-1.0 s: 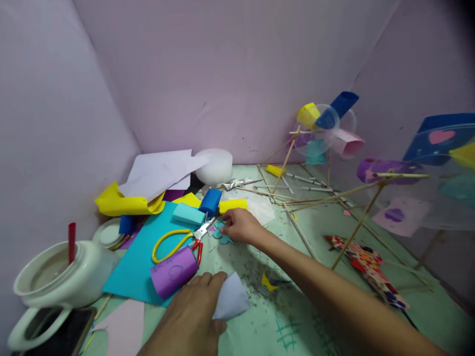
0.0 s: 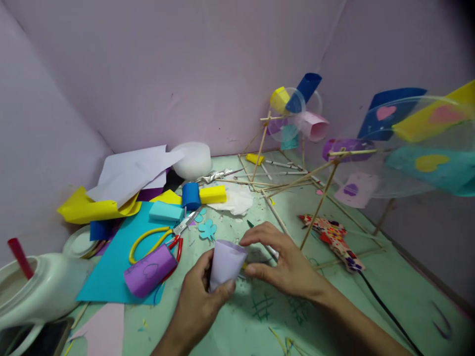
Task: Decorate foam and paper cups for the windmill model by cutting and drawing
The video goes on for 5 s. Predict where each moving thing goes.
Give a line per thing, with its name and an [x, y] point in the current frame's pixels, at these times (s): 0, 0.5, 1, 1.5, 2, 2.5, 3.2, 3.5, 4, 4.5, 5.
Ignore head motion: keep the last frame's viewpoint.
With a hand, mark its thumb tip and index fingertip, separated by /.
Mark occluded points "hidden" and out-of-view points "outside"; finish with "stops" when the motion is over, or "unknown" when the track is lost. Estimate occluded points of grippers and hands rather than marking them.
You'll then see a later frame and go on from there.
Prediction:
lavender paper cup: [226, 265] [235, 273] [233, 274] [235, 273] [173, 253] [200, 255] [219, 258] [223, 261] [220, 270] [223, 273] [223, 277]
teal flower cutout: [207, 229] [207, 229] [207, 229] [207, 229] [205, 230] [240, 231] [227, 257] [227, 259] [224, 264] [225, 267] [226, 271]
left hand: [235, 278]/[227, 251] [229, 287]/[229, 255] [239, 286]/[231, 257] [250, 297]/[243, 264] [190, 258]/[185, 248] [200, 253]/[202, 247] [225, 265]/[218, 244] [226, 266]/[223, 244] [232, 267]/[225, 256] [229, 269]/[224, 260] [228, 267]/[224, 265]
right hand: [240, 268]/[238, 248] [237, 293]/[236, 291] [239, 261]/[241, 264] [242, 256]/[235, 251] [208, 228]/[216, 223] [237, 231]/[242, 249] [231, 255]/[238, 260] [232, 259]/[240, 262] [228, 263]/[237, 255] [228, 267]/[228, 267] [229, 267]/[230, 266]

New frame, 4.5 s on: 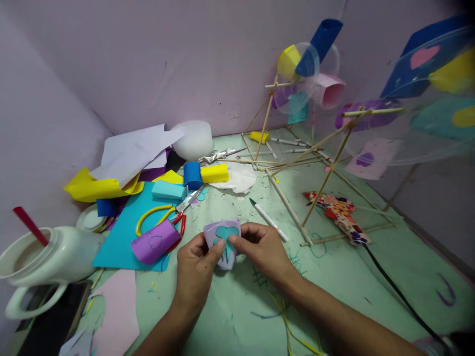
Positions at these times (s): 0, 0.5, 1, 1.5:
left hand: [228, 240]/[225, 233] [228, 238]/[224, 238] [228, 237]/[225, 233] [219, 232]/[217, 227]
right hand: [228, 238]/[228, 239] [228, 238]/[230, 238] [229, 232]/[231, 237] [271, 216]/[270, 214]

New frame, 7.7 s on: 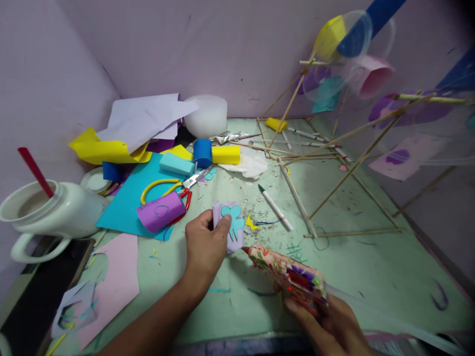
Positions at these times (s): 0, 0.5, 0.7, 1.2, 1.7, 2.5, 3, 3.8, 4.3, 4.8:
lavender paper cup: [229, 227] [228, 227] [230, 225] [234, 226] [230, 221] [229, 239] [239, 216] [239, 248] [264, 250] [273, 234]
teal flower cutout: [232, 219] [231, 219] [233, 218] [235, 220] [233, 224] [266, 278] stops
patterned hot glue gun: hidden [291, 274] [298, 272] [390, 254] [360, 204] [353, 208] stops
left hand: [230, 216]/[232, 220] [230, 215]/[231, 217] [234, 214]/[231, 215] [242, 216]/[235, 212] [234, 222]/[229, 214] [238, 247]/[241, 214] [210, 238]/[218, 204] [208, 202]/[238, 204] [208, 204]/[230, 203] [242, 295]/[253, 302]

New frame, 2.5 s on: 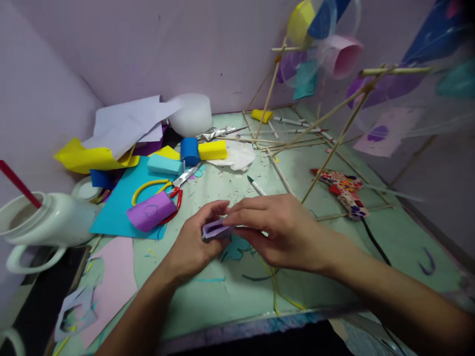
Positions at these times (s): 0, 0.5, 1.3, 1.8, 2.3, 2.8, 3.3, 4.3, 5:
lavender paper cup: [216, 229] [225, 207] [224, 237] [251, 237] [261, 221] [261, 224] [262, 224] [245, 233] [239, 235]
left hand: [227, 237]/[228, 206] [198, 230]/[204, 198] [192, 196]/[224, 196] [192, 198]/[217, 196] [234, 281]/[245, 287] [241, 293]/[250, 295] [234, 293]/[248, 296] [231, 234]/[226, 213] [227, 231]/[225, 215]
right hand: [237, 229]/[221, 228] [233, 207]/[230, 214] [225, 248]/[227, 250] [255, 229]/[263, 245] [266, 231]/[290, 252] [285, 243]/[284, 254] [283, 244]/[285, 253] [254, 220]/[257, 233] [247, 224]/[251, 236]

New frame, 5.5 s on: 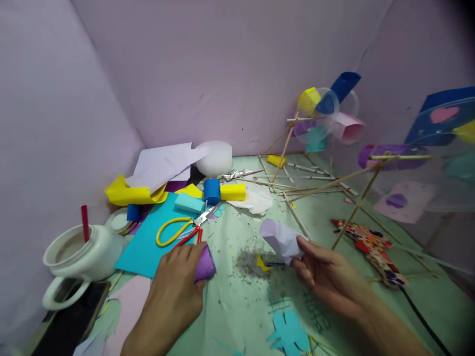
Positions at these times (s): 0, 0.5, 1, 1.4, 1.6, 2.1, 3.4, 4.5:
lavender paper cup: [282, 240] [268, 261] [266, 268] [260, 290] [263, 285] [254, 257] [214, 229] [166, 214]
purple cup with heart drawing: [203, 263] [191, 186] [186, 193] [288, 203] [289, 205] [278, 203] stops
left hand: [200, 273]/[205, 243] [196, 194]/[192, 174] [193, 206]/[198, 182] [277, 210]/[305, 201] [277, 211]/[303, 199] [241, 240]/[241, 239] [224, 241]/[216, 221] [178, 221]/[162, 203]
right hand: [292, 240]/[294, 251] [275, 254]/[266, 265] [270, 261]/[262, 271] [266, 285]/[263, 289] [270, 274]/[264, 279] [270, 263]/[252, 262] [297, 223]/[288, 218] [213, 216]/[220, 211]

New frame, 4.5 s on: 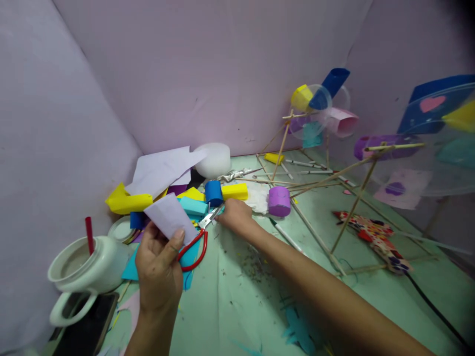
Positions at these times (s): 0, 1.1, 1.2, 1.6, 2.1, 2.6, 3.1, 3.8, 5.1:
lavender paper cup: [171, 219] [237, 243] [239, 244] [256, 255] [259, 255] [256, 259] [260, 263] [261, 265] [250, 258]
teal heart cutout: [220, 211] [279, 247] [280, 242] [271, 259] [266, 254] [257, 256] [262, 258] [262, 259] [251, 252]
white marker with green tip: [286, 237] [286, 237] [286, 237] [286, 237] [286, 237] [286, 237] [286, 237] [286, 237] [291, 249]
left hand: [184, 225]/[166, 208] [247, 245]/[233, 231] [250, 247]/[235, 232] [265, 262]/[249, 238] [274, 266]/[258, 243] [269, 258]/[258, 244] [263, 256]/[256, 249] [264, 257]/[258, 253] [256, 254]/[250, 250]
right hand: [216, 217]/[223, 212] [287, 245]/[277, 237] [287, 245]/[276, 239] [274, 250]/[274, 250] [271, 245]/[271, 246] [263, 253]/[266, 231] [262, 255]/[264, 252] [262, 255]/[266, 255] [290, 236]/[291, 240]

